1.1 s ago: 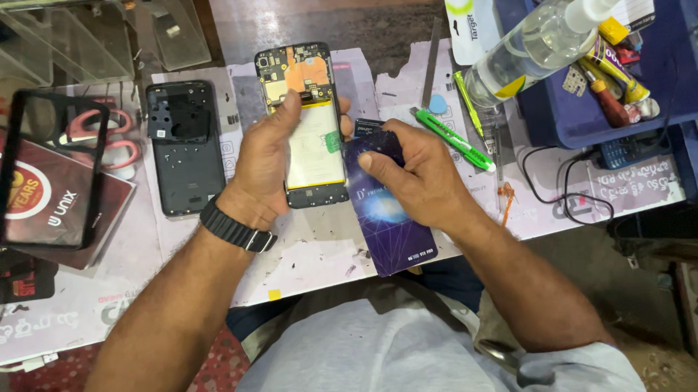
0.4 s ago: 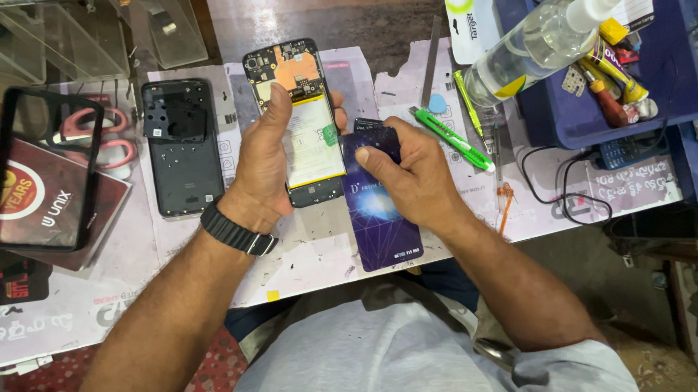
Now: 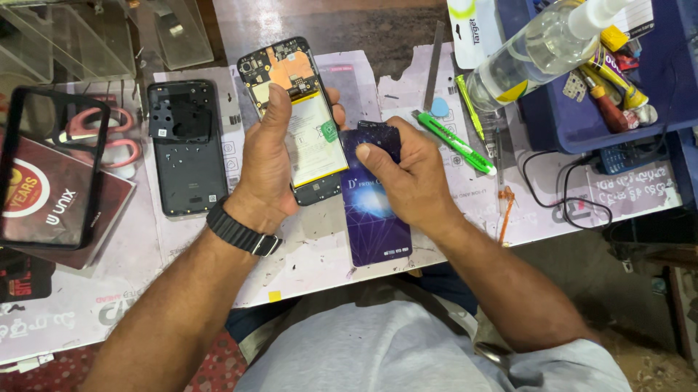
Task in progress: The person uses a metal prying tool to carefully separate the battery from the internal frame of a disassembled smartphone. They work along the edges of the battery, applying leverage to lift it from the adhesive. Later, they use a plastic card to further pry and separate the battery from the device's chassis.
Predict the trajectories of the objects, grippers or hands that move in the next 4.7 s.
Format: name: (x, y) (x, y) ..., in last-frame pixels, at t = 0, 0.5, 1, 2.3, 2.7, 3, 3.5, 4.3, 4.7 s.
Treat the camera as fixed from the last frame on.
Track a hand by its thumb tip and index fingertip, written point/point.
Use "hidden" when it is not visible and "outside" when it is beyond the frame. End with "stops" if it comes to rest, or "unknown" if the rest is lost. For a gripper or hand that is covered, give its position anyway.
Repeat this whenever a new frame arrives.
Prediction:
opened smartphone with exposed battery: (294, 121) (292, 117) (286, 127) (300, 146) (301, 149) (302, 150) (302, 154) (290, 134) (293, 133)
purple plastic card: (376, 196) (372, 188) (369, 198) (374, 212) (376, 216) (376, 215) (376, 216) (377, 184) (377, 180)
left hand: (271, 90)/(331, 98) (270, 89)/(328, 86) (187, 62)/(276, 26) (256, 67)/(327, 67) (266, 70)/(333, 75) (269, 68)/(335, 77) (275, 71)/(337, 79) (245, 71)/(323, 49) (288, 99)/(315, 83)
right hand: (360, 149)/(366, 156) (363, 144)/(368, 149) (362, 157)/(369, 162) (355, 172)/(362, 171) (353, 172)/(362, 172) (353, 170)/(360, 172) (349, 170)/(359, 173) (369, 164)/(353, 148) (368, 160)/(353, 149)

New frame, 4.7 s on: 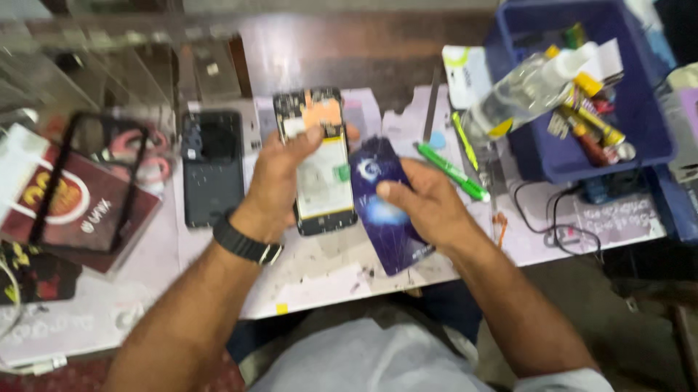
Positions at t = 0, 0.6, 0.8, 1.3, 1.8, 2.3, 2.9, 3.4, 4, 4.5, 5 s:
purple plastic card: (389, 207) (385, 204) (385, 204) (379, 203) (375, 202) (382, 206) stops
left hand: (315, 131)/(338, 119) (314, 127)/(344, 127) (312, 125)/(342, 125) (313, 125)/(337, 122) (311, 129)/(327, 108) (292, 117)/(340, 95) (279, 112)/(334, 91) (278, 114)/(329, 89) (285, 115)/(331, 94) (253, 108)/(318, 70) (248, 96)/(314, 88)
right hand: (381, 188)/(368, 178) (377, 184)/(365, 172) (378, 185)/(365, 169) (376, 182)/(363, 167) (374, 181)/(364, 168) (373, 178)/(366, 162) (377, 165)/(370, 158) (374, 165)/(369, 159) (373, 166)/(371, 164) (378, 171)/(365, 158) (370, 177)/(367, 166)

